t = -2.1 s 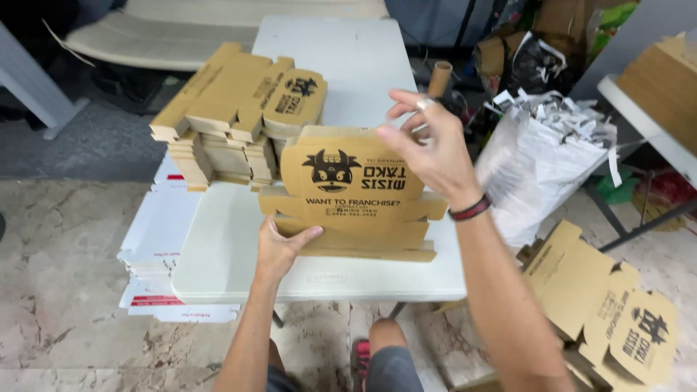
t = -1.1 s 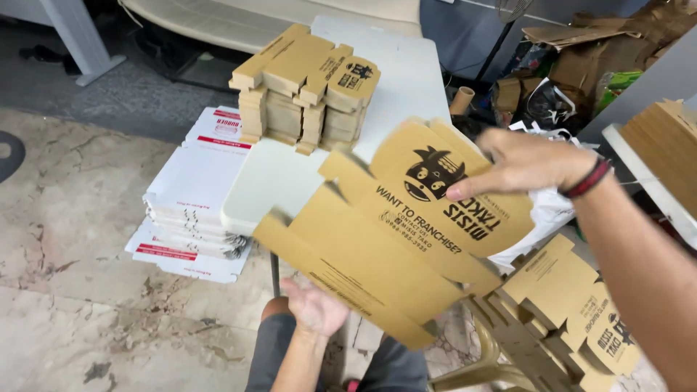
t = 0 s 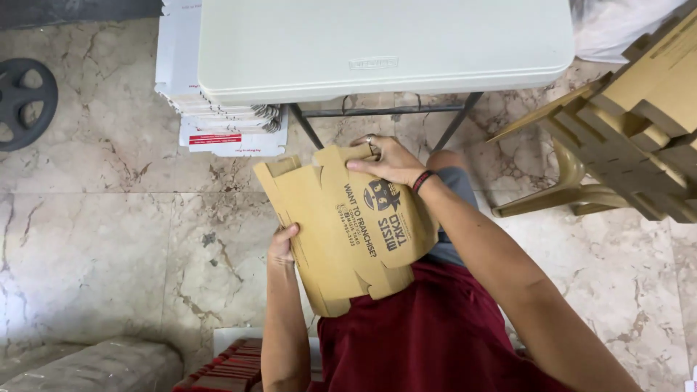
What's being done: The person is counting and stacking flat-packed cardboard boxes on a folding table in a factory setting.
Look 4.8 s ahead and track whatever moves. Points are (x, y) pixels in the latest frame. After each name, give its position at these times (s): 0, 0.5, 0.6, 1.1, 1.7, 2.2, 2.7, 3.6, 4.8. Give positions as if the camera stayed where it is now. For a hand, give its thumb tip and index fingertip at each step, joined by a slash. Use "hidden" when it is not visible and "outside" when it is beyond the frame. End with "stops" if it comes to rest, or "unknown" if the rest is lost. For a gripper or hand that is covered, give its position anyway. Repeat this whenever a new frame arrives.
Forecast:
bundle of flat brown printed cardboard boxes: (348, 226) (338, 232) (336, 230) (335, 241) (336, 239) (344, 253) (347, 250) (346, 240) (349, 238)
left hand: (301, 226)/(302, 208) (312, 151)/(309, 184) (293, 168)/(312, 191) (296, 173)/(288, 205) (294, 170)/(314, 174) (274, 196)/(287, 225) (255, 204)/(273, 234) (256, 212)/(270, 238) (259, 216)/(270, 241)
right hand: (348, 166)/(350, 145) (318, 204)/(337, 170) (321, 208)/(338, 168) (315, 214)/(328, 179) (315, 211)/(328, 184) (367, 191)/(371, 154) (405, 240)/(400, 240) (409, 236)/(388, 211) (406, 243)/(384, 215)

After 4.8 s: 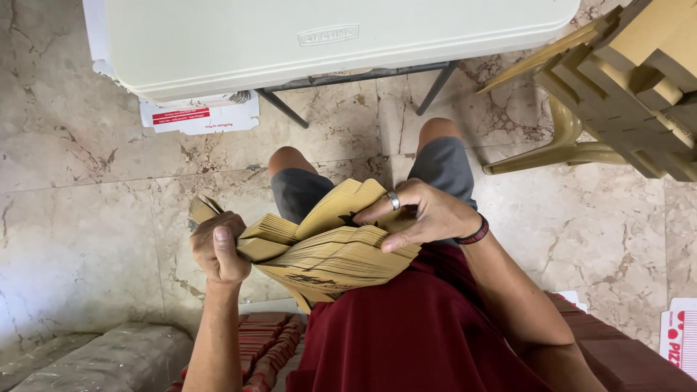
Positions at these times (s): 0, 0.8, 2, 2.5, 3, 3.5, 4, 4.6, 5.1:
right hand: (383, 251)/(357, 219) (381, 240)/(357, 217) (379, 245)/(358, 217) (378, 236)/(359, 216) (379, 256)/(353, 217) (377, 250)/(355, 218) (382, 239)/(357, 220) (369, 259)/(351, 225) (374, 251)/(357, 223)

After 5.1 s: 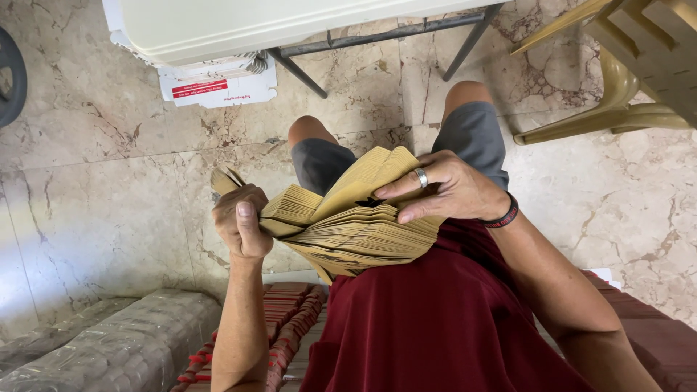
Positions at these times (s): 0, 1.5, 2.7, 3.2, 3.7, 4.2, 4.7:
left hand: (240, 205)/(260, 227) (248, 202)/(258, 225) (249, 202)/(262, 226) (250, 199)/(262, 224) (253, 198)/(263, 224) (254, 203)/(262, 225) (255, 204)/(263, 226)
right hand: (397, 223)/(379, 193) (401, 226)/(381, 189) (395, 231)/(374, 196) (394, 230)/(376, 198) (396, 233)/(369, 200) (393, 234)/(372, 201) (393, 205)/(366, 208)

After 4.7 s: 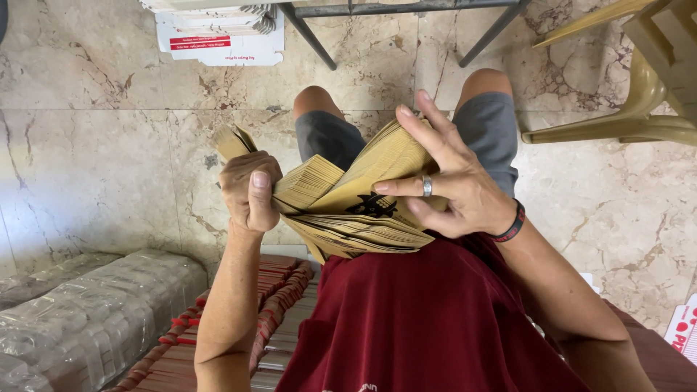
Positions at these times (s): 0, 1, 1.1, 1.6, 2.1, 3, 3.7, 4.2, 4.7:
left hand: (260, 173)/(264, 197) (261, 172)/(268, 197) (262, 172)/(268, 197) (266, 170)/(268, 196) (267, 173)/(268, 198) (269, 173)/(267, 198) (271, 173)/(268, 200) (265, 182)/(266, 207) (268, 185)/(270, 208)
right hand: (405, 190)/(379, 190) (400, 225)/(382, 188) (401, 225)/(384, 188) (400, 187)/(377, 191) (396, 230)/(380, 192) (390, 234)/(375, 197) (397, 207)/(369, 203) (384, 246)/(367, 206) (383, 239)/(369, 204)

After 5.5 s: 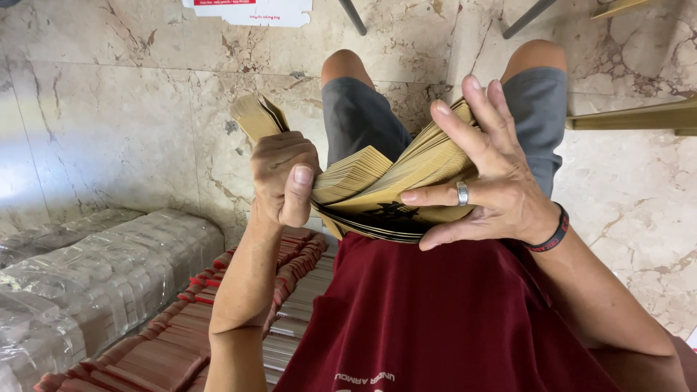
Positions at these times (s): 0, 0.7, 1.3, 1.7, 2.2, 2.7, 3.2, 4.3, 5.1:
bundle of flat brown printed cardboard boxes: (372, 187) (375, 193) (375, 196) (377, 195) (382, 186) (394, 177) (413, 148) (455, 137) (439, 127)
left hand: (305, 165)/(303, 186) (305, 175)/(305, 194) (306, 178)/(306, 197) (307, 173)/(306, 193) (370, 116)/(362, 133) (396, 118)/(397, 104) (322, 149)/(289, 104) (380, 140)/(352, 76) (318, 89)/(353, 67)
right hand: (415, 242)/(401, 193) (417, 238)/(404, 200) (418, 239)/(406, 203) (414, 197)/(405, 192) (403, 184)/(425, 55) (458, 160)/(457, 152) (489, 144)/(441, 108) (531, 179)/(489, 127) (468, 82)/(484, 82)

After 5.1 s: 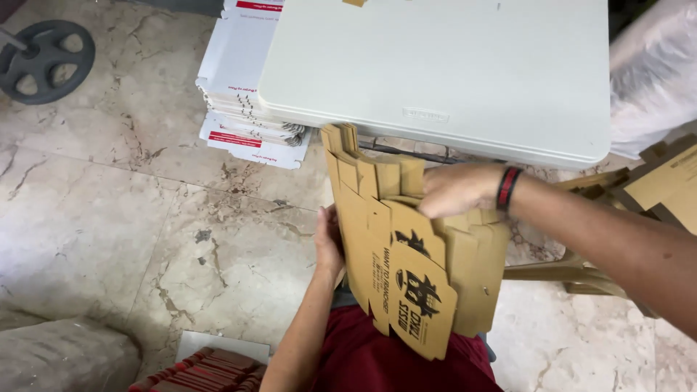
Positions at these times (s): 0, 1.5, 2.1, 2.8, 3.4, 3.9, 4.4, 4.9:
bundle of flat brown printed cardboard boxes: (408, 245) (497, 76) (526, 59) (534, 76) (540, 90) stops
thin bunch of flat brown printed cardboard boxes: hidden hidden hidden (518, 92) (394, 49) (377, 7) outside outside
left hand: (321, 207)/(346, 198) (600, 160)/(587, 102) (544, 151)/(577, 119) (380, 77)/(358, 44) (328, 44)/(336, 12) (297, 6)/outside outside outside
right hand: (429, 216)/(438, 219) (608, 136)/(611, 142) (632, 59)/(594, 76) (598, 118)/(591, 88) (451, 13)/(469, 20) (482, 34)/(492, 10) outside outside

